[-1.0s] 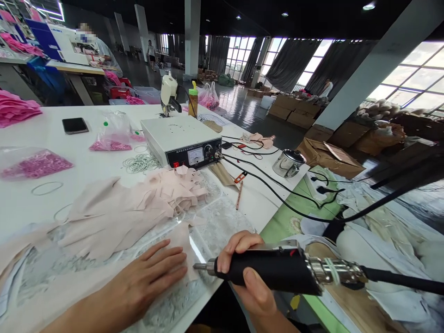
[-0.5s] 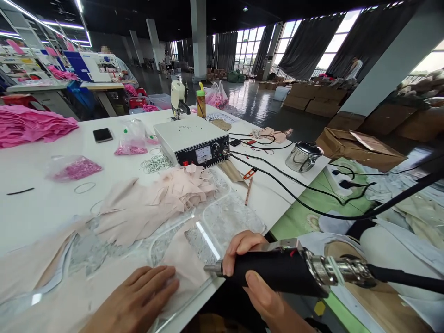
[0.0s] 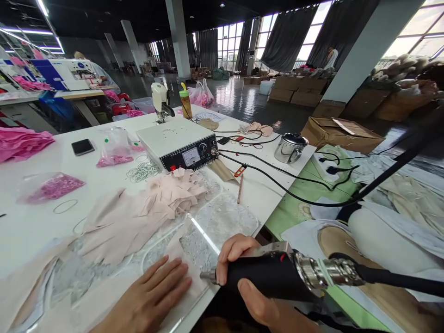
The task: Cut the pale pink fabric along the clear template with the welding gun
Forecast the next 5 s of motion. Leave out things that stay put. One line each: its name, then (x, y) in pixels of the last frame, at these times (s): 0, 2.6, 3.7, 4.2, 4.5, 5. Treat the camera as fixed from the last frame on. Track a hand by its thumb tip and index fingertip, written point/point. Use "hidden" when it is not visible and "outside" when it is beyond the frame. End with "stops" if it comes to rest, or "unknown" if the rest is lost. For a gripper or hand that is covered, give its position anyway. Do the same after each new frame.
black ultrasonic welding gun: (271, 277) hidden (243, 261) (232, 252) (231, 251) (225, 227)
pale pink fabric panel: (142, 291) (128, 294) (128, 294) (128, 294) (128, 294) (133, 298)
left hand: (168, 295)/(194, 281) (174, 290)/(196, 279) (179, 291)/(195, 278) (170, 288)/(194, 278) (165, 292)/(194, 279) (160, 311)/(188, 297)

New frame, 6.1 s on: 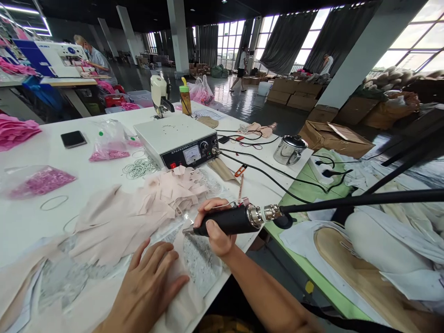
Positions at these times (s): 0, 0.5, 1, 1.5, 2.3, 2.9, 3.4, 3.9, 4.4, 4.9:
black ultrasonic welding gun: (229, 221) (234, 218) (233, 218) (236, 219) (238, 218) (236, 216) (235, 227) (233, 221) (238, 239) (238, 244)
left hand: (181, 267)/(178, 260) (180, 275)/(185, 251) (180, 276)/(186, 250) (181, 275)/(185, 242) (183, 277)/(186, 245) (183, 277)/(186, 247) (184, 283)/(187, 248) (184, 280)/(186, 248) (190, 287)/(188, 250) (193, 290)/(190, 254)
right hand: (208, 221)/(209, 211) (210, 219)/(211, 209) (212, 220)/(212, 209) (215, 218)/(216, 209) (215, 217)/(215, 209) (216, 216)/(215, 207) (219, 228)/(215, 219) (213, 225)/(213, 220) (222, 242)/(215, 232) (224, 248)/(214, 238)

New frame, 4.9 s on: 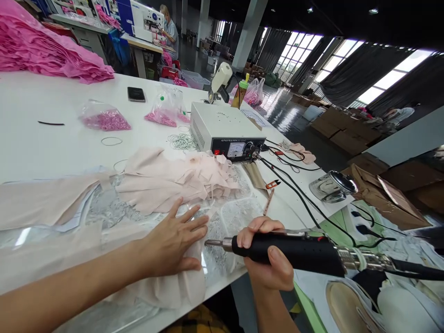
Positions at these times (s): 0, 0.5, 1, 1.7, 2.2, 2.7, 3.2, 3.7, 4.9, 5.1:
black ultrasonic welding gun: (293, 252) (291, 254) (289, 246) (289, 248) (289, 252) (296, 251) (298, 248) (298, 249) (310, 264) (306, 268)
left hand: (203, 268)/(207, 235) (203, 270)/(206, 237) (203, 271)/(206, 235) (204, 270)/(207, 234) (198, 264)/(203, 235) (197, 260)/(200, 237) (197, 258)/(201, 238) (197, 254)/(204, 236) (192, 264)/(203, 241) (195, 271)/(204, 243)
right hand: (273, 248)/(264, 234) (270, 252)/(261, 238) (271, 243)/(262, 228) (270, 244)/(261, 230) (272, 250)/(262, 235) (274, 250)/(266, 233) (277, 249)/(270, 232) (276, 248)/(273, 233) (288, 263)/(276, 243) (286, 267)/(273, 247)

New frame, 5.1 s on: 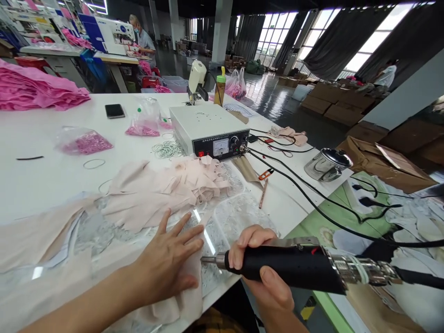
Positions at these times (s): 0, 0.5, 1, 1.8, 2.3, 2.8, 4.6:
black ultrasonic welding gun: (289, 266) (283, 263) (282, 262) (283, 257) (283, 246) (277, 236) (293, 276)
pale pink fabric panel: (139, 275) (139, 275) (139, 275) (139, 275) (139, 275) (139, 275) (108, 309)
left hand: (195, 281)/(201, 250) (200, 287)/(200, 254) (197, 283)/(200, 253) (196, 280)/(201, 250) (186, 271)/(201, 246) (190, 269)/(201, 246) (172, 273)/(176, 257)
right hand: (269, 269)/(255, 248) (260, 266)/(248, 247) (254, 261)/(245, 251) (259, 256)/(249, 241) (259, 246)/(252, 231) (256, 235)/(249, 224) (226, 291)/(221, 267)

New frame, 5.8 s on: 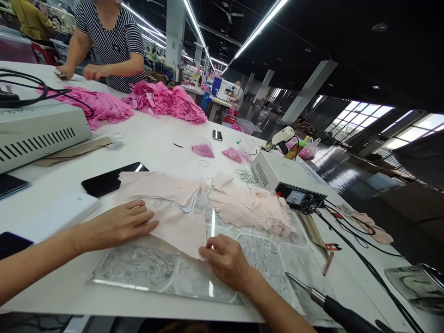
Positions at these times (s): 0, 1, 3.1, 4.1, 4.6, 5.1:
pale pink fabric panel: (173, 229) (167, 234) hidden (154, 186) stops
thin pale pink fabric piece: hidden hidden (230, 199) (232, 209) (213, 242) (219, 243)
left hand: (141, 219)/(157, 230) (160, 252)/(166, 245) unknown
right hand: (212, 250)/(199, 256) (220, 258)/(210, 262) (238, 196)/(234, 189) (243, 222)/(239, 210) (261, 256)/(252, 252) (266, 265)/(259, 250)

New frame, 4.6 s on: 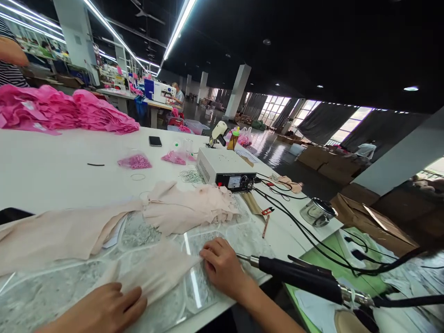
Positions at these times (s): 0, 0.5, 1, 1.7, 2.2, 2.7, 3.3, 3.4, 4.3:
thin pale pink fabric piece: (154, 271) (159, 269) (153, 275) (157, 274) (158, 275) (158, 276) (156, 278) (156, 278) (175, 267)
right hand: (209, 257)/(200, 258) (214, 264)/(204, 253) (214, 267)/(208, 265) (222, 273)/(217, 270) (226, 264)/(220, 267) (227, 266)/(224, 274) (224, 263)/(222, 272) (224, 264)/(221, 272) (233, 275)/(223, 266)

